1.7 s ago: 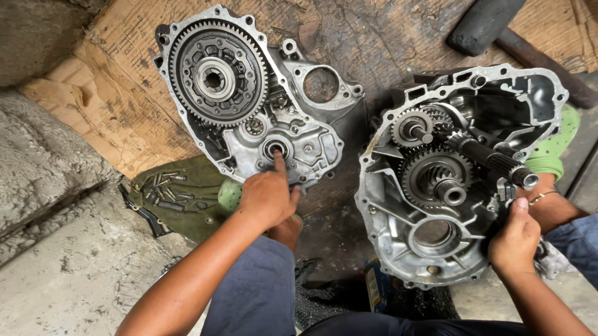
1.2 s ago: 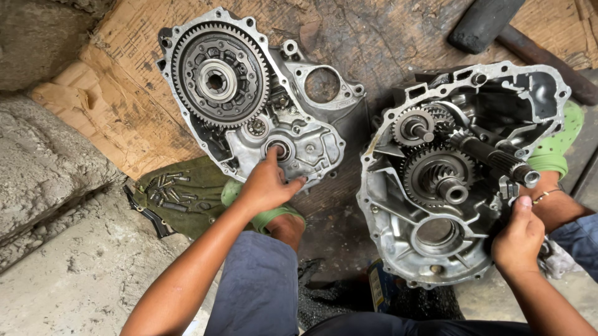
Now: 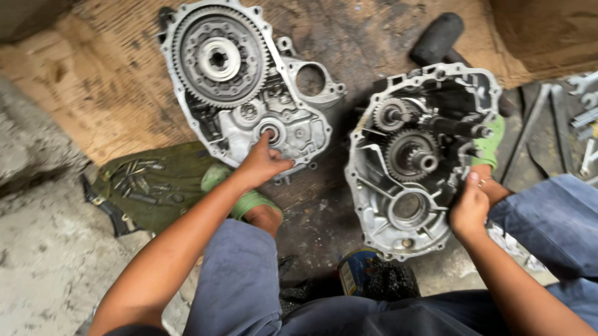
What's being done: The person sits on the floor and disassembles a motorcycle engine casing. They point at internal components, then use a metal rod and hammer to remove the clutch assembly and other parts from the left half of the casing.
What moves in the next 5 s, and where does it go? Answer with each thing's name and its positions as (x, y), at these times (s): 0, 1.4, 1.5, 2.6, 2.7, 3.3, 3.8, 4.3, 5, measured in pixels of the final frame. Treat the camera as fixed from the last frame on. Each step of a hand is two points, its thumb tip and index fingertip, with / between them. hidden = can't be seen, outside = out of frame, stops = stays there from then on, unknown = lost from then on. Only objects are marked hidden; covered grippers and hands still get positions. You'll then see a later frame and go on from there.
left hand: (290, 163)/(273, 133) (287, 148)/(274, 127) (290, 145)/(273, 124) (294, 176)/(265, 136) (297, 174)/(265, 137) (296, 169)/(261, 133) (292, 184)/(272, 140) (296, 181)/(280, 136) (279, 173)/(265, 124)
right hand: (474, 174)/(456, 196) (475, 174)/(457, 193) (474, 174)/(458, 193) (480, 169)/(459, 180) (482, 169)/(462, 176) (490, 167)/(474, 172) (492, 166)/(473, 172) stops

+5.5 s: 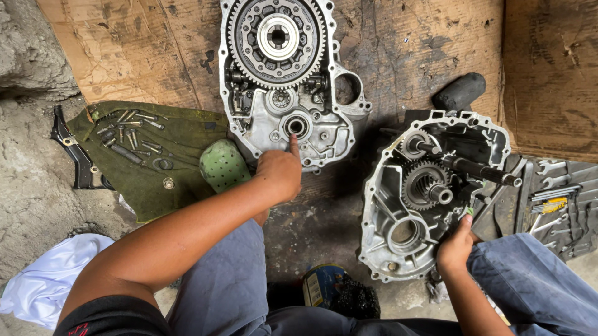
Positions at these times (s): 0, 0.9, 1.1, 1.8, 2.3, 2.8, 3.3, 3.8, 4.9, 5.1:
left hand: (294, 187)/(290, 136) (302, 163)/(305, 113) (298, 163)/(305, 114) (284, 159)/(283, 112) (271, 157)/(273, 112) (272, 152)/(272, 101) (287, 146)/(271, 96) (307, 123)/(280, 97) (295, 133)/(282, 97) (292, 130)/(285, 97)

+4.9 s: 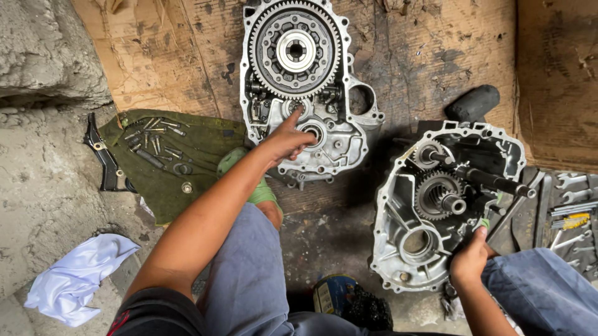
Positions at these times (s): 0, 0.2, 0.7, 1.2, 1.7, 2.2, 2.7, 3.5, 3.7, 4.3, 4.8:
left hand: (311, 143)/(298, 108) (308, 140)/(302, 109) (269, 128)/(294, 104) (291, 114)/(288, 82) (296, 111)/(286, 48) (295, 107)/(287, 46) (295, 108)/(285, 50) (293, 108)/(285, 50) (281, 127)/(278, 94) (293, 109)/(265, 59) (293, 109)/(267, 57)
right hand: (483, 228)/(462, 234) (483, 229)/(461, 233) (483, 231)/(460, 235) (479, 231)/(457, 236) (478, 232)/(454, 238) (478, 230)/(454, 239) (478, 232)/(453, 240) (472, 228)/(454, 238) (473, 232)/(450, 243) (473, 233)/(451, 241) (476, 231)/(452, 235)

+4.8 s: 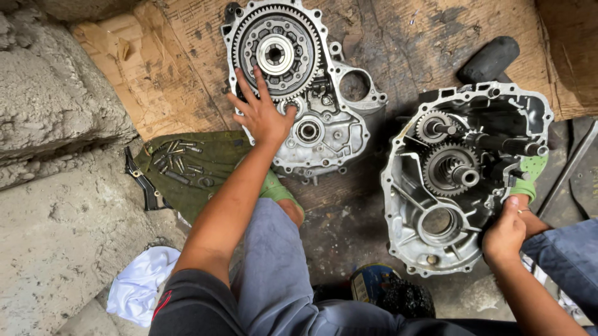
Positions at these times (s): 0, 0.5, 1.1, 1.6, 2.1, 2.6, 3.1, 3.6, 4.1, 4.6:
left hand: (291, 109)/(253, 67) (286, 109)/(237, 70) (293, 108)/(242, 66) (293, 111)/(242, 67) (291, 109)/(244, 67) (289, 110)/(242, 68) (288, 126)/(276, 111) (320, 139)/(291, 108) stops

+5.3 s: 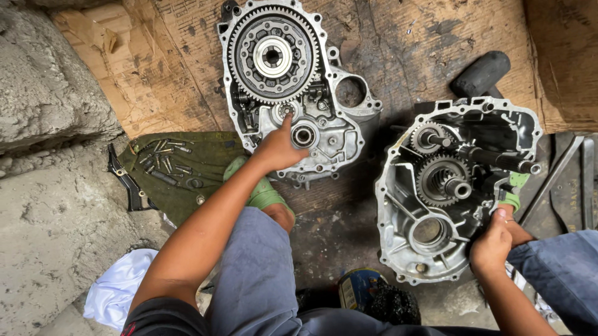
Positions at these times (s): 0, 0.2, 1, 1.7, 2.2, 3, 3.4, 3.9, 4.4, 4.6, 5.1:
left hand: (309, 154)/(288, 111) (280, 151)/(283, 110) (299, 137)/(288, 114) (293, 156)/(280, 113) (286, 150)/(287, 107) (301, 138)/(283, 108) (296, 147)/(287, 110) (278, 141)/(282, 106) (287, 143)/(288, 108) (287, 146)/(288, 109) (291, 148)/(287, 113)

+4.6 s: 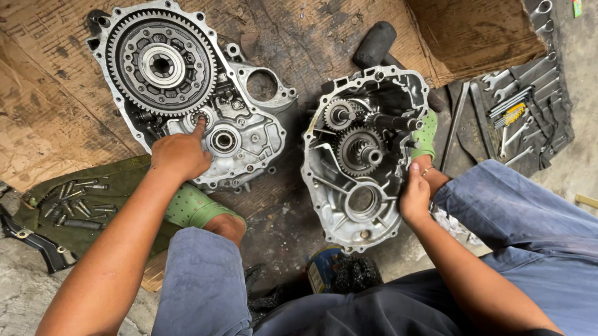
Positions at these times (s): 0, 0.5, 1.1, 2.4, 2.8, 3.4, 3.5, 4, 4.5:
left hand: (208, 156)/(199, 118) (212, 158)/(198, 122) (198, 118)/(184, 64) (199, 107)/(183, 71) (224, 141)/(197, 116) (207, 156)/(197, 120) (200, 158)/(194, 126) (218, 150)/(201, 115) (196, 154)/(197, 123)

